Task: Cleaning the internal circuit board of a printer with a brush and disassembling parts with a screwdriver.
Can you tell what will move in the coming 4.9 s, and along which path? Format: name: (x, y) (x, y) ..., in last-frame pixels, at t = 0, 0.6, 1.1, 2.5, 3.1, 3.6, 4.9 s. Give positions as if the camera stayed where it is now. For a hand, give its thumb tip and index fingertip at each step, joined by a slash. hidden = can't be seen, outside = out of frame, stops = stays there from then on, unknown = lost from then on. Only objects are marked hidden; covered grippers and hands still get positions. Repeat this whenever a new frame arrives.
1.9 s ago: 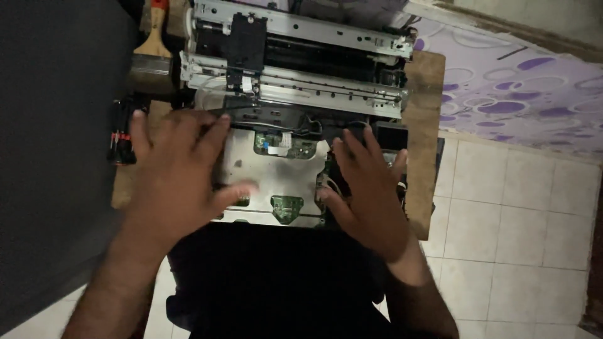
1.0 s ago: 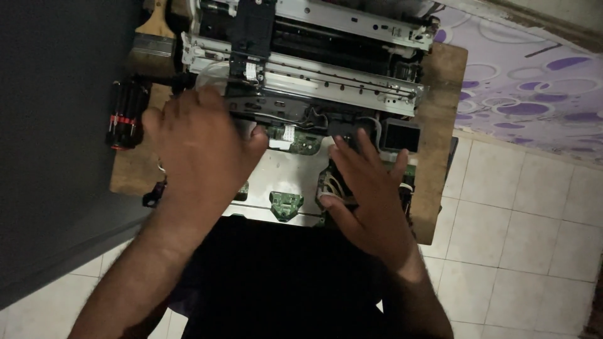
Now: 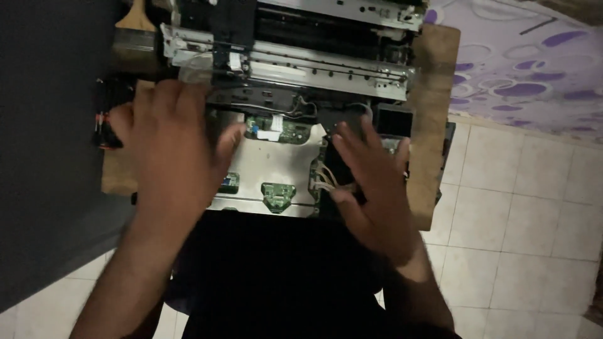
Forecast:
left hand: (240, 127)/(207, 98) (285, 228)/(292, 153) (273, 233)/(293, 158) (304, 226)/(315, 149) (320, 186)/(323, 126) (319, 158)/(321, 133) (309, 159)/(323, 138)
right hand: (328, 192)/(334, 141) (337, 237)/(335, 213) (326, 241)/(322, 224) (378, 178)/(381, 159) (347, 151)/(340, 134) (344, 147)/(339, 144) (348, 153)/(339, 142)

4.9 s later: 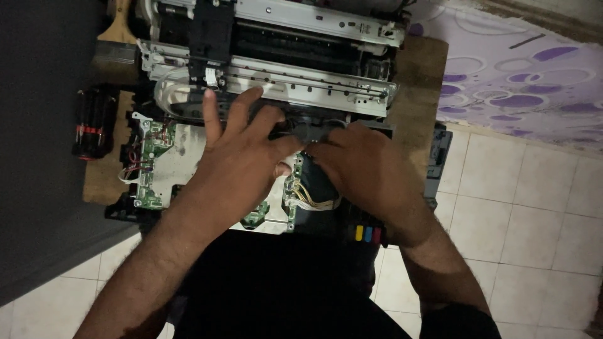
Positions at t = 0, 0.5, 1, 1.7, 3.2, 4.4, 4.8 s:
left hand: (281, 169)/(295, 147) (282, 168)/(292, 149) (286, 169)/(296, 146) (289, 181)/(296, 147) (292, 182)/(297, 145) (289, 178)/(297, 147) (289, 176)/(297, 144)
right hand: (319, 163)/(311, 152) (321, 164)/(312, 152) (322, 165)/(314, 153) (326, 169)/(323, 161) (325, 156)/(325, 145) (307, 172)/(300, 168) (311, 172)/(299, 165)

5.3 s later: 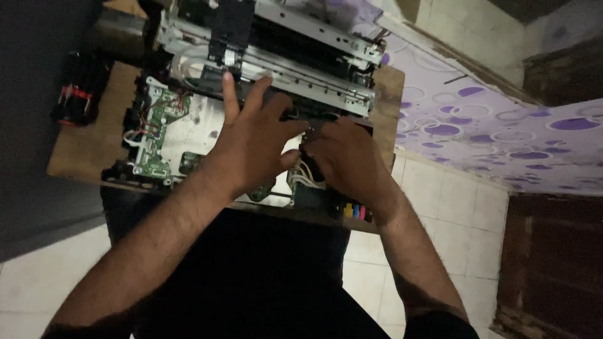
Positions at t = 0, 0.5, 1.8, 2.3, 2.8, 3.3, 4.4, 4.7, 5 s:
black and red multi-bit screwdriver: (80, 89) (80, 89) outside (119, 69) (369, 77) (372, 99) (349, 110) (344, 117) (358, 112)
left hand: (291, 157)/(300, 127) (106, 130)/(93, 85) (13, 128)/outside (123, 60)/outside (358, 119)/(351, 25) (324, 161)/(325, 157) (309, 148)/(305, 152) (303, 153)/(306, 154) (305, 148)/(314, 150)
right hand: (313, 155)/(306, 152) (350, 184)/(351, 161) (335, 186)/(336, 158) (255, 183)/(244, 42) (329, 143)/(344, 77) (340, 144)/(366, 80) (321, 140)/(366, 66) (329, 145)/(346, 75) (333, 142)/(350, 82)

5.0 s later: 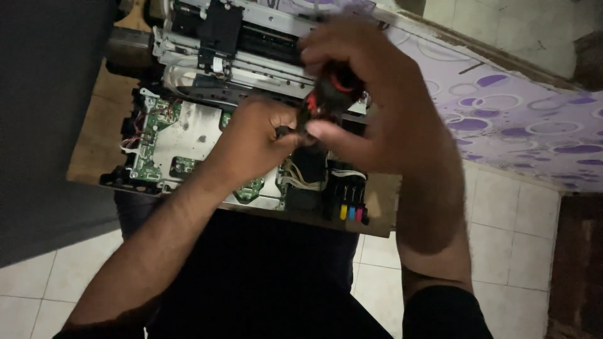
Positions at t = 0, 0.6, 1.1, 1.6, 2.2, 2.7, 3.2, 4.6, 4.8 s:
black and red multi-bit screwdriver: (330, 94) (321, 99) (322, 104) (318, 104) (329, 101) (452, 158) (420, 155) (434, 164) (449, 166)
left hand: (297, 140)/(305, 141) (299, 143)/(299, 144) (299, 142)/(297, 144) (297, 139)/(309, 138) (299, 140)/(307, 140) (350, 148)/(354, 146) (271, 126)/(279, 106) (297, 147)/(308, 141) (300, 163)/(315, 152)
right hand: (307, 128)/(311, 63) (310, 130)/(305, 73) (310, 138)/(305, 85) (309, 138)/(297, 75) (300, 133)/(327, 85) (380, 169)/(433, 103) (369, 161)/(393, 131) (377, 162)/(407, 130) (388, 165)/(419, 131)

